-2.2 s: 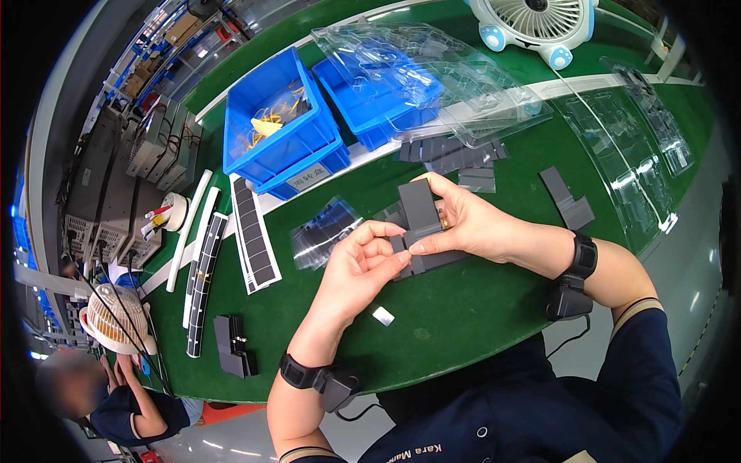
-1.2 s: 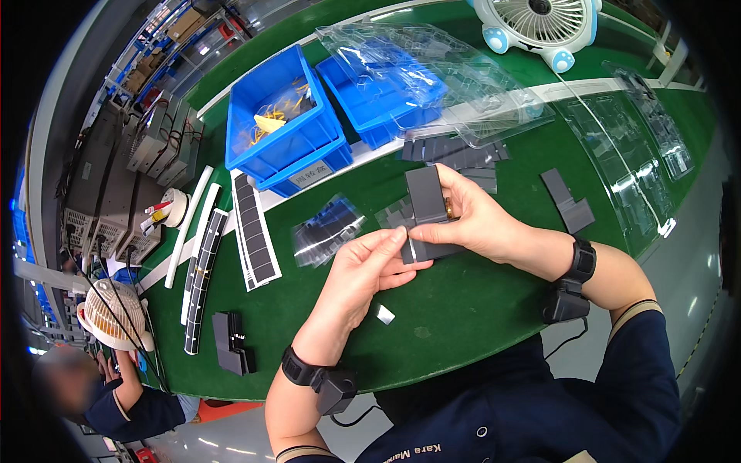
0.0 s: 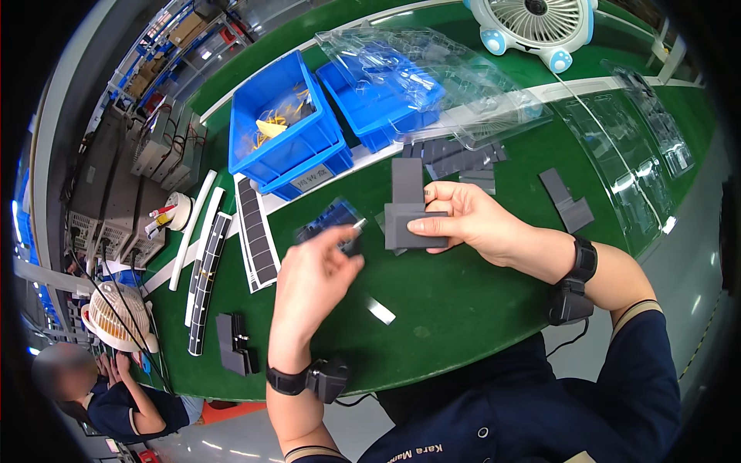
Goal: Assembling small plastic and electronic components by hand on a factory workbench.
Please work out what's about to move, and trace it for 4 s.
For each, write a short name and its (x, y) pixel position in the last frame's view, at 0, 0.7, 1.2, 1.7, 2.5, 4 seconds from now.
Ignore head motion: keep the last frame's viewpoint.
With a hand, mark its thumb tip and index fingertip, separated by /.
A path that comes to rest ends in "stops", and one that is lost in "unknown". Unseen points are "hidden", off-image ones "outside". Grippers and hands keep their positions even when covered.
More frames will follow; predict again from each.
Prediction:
black L-shaped battery pack: (411, 208) (402, 220) (405, 222) (443, 232) (453, 286) (418, 230)
left hand: (353, 259)/(350, 240) (365, 225)/(377, 246) (374, 224)/(403, 232) (394, 267)/(389, 258) (393, 296)/(411, 303) (387, 248)/(392, 239)
right hand: (412, 231)/(413, 218) (404, 242)/(399, 227) (407, 244)/(406, 232) (426, 255)/(422, 239) (440, 276)/(451, 277) (419, 210)/(400, 174)

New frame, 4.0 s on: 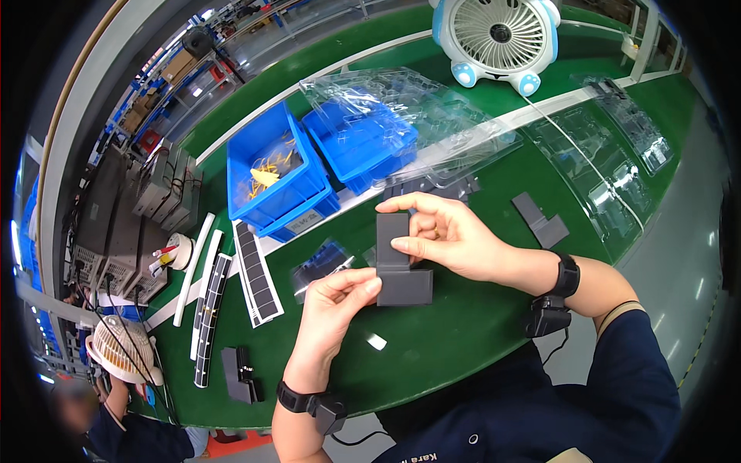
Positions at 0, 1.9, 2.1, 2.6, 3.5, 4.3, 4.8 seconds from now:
black L-shaped battery pack: (398, 264) (542, 217) stops
black L-shaped battery pack: (236, 375) (236, 375) (236, 375) (236, 375) (236, 375) (240, 372) (282, 369)
stack of black battery packs: (241, 375) (241, 375) (241, 375) (241, 375) (241, 375) (241, 375) (280, 372)
small black adhesive strip: hidden (316, 282) (321, 291) (357, 292) hidden (234, 437) (266, 421)
left hand: (373, 282)/(378, 274) (314, 292)/(308, 278) (341, 314)/(333, 287) (354, 297)/(347, 282) (236, 371)/(210, 380) (231, 443)/(225, 442) (262, 427)/(248, 422)
right hand: (397, 247)/(379, 216) (532, 201)/(530, 181) (483, 243)/(478, 229) (366, 293)/(367, 282) (315, 350)/(299, 341) (272, 394)/(209, 350) (318, 386)/(241, 333)

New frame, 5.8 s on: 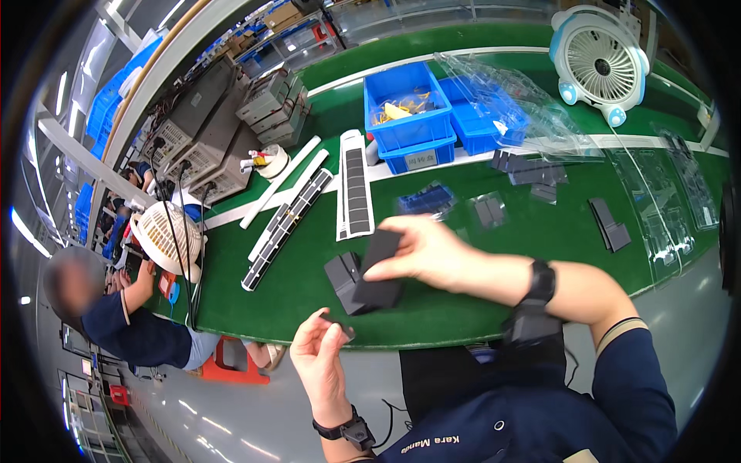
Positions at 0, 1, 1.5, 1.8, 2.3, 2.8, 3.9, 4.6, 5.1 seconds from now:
black L-shaped battery pack: (380, 271) (484, 230) stops
small black adhesive strip: (336, 324) (464, 248) (463, 247) (463, 247) hidden hidden hidden (464, 245) (463, 245)
left hand: (334, 327)/(323, 313) (464, 250)/(455, 227) stops
right hand: (371, 274)/(364, 242) (486, 232)/(472, 210) (484, 237)/(469, 218) (484, 237)/(469, 218) (483, 238)/(469, 220) (480, 255)/(469, 219) stops

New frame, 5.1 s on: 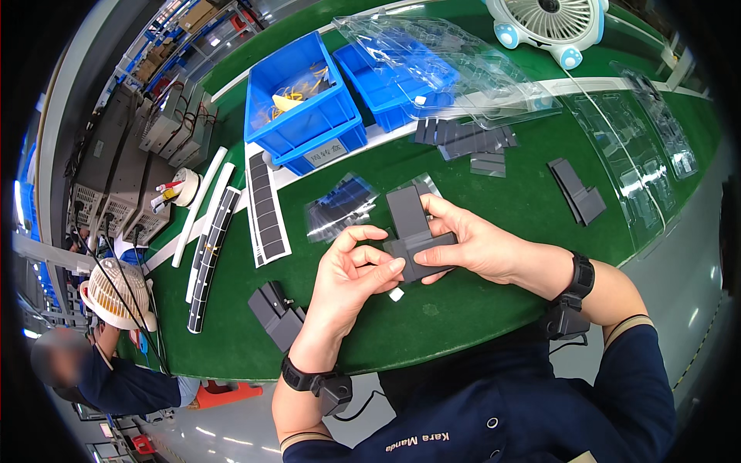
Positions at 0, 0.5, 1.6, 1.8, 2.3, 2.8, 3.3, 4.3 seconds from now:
right hand: (416, 257)/(400, 215) (414, 269)/(399, 215) (415, 280)/(396, 223) (412, 273)/(394, 227) (413, 257)/(405, 216) (417, 261)/(411, 234) (421, 239)/(415, 220) (403, 269)/(406, 232)

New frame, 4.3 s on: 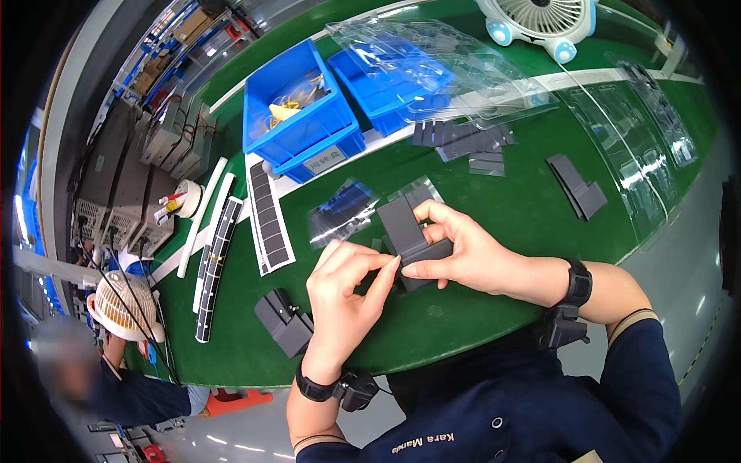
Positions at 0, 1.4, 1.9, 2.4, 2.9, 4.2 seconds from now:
left hand: (393, 262)/(389, 262) (390, 257)/(394, 274) (374, 249)/(387, 270) (363, 236)/(389, 258) (359, 241)/(375, 263) (388, 257)/(381, 245)
right hand: (406, 271)/(408, 235) (408, 240)/(397, 240) (411, 257)/(397, 248) (406, 262)/(392, 252) (405, 264)/(392, 254) (408, 257)/(393, 235)

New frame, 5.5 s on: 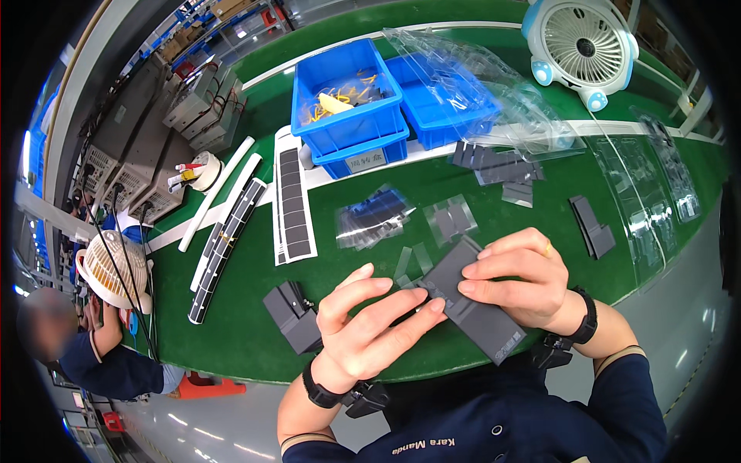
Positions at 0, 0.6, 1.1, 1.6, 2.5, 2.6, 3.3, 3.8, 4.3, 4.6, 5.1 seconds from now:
black L-shaped battery pack: (469, 301) (472, 317) (472, 307) (460, 278) (462, 276) (467, 273) (607, 223) (583, 219) (586, 219) stops
left hand: (433, 316)/(440, 316) (415, 325)/(439, 321) (427, 308)/(445, 310) (435, 288)/(433, 280) (439, 288)/(441, 285) (440, 290)/(444, 285) (441, 304)/(448, 292) (392, 272)/(389, 245) (414, 296)/(404, 272) (412, 303)/(402, 289) (391, 262)/(387, 253)
right hand: (472, 290)/(464, 285) (481, 301)/(473, 309) (476, 291)/(475, 298) (460, 264)/(454, 256) (454, 241)/(449, 237) (455, 241)/(451, 236) (593, 195)/(587, 190) (569, 234)/(588, 187) (581, 218)/(588, 181) (576, 214)/(582, 180) (494, 247)/(486, 226)

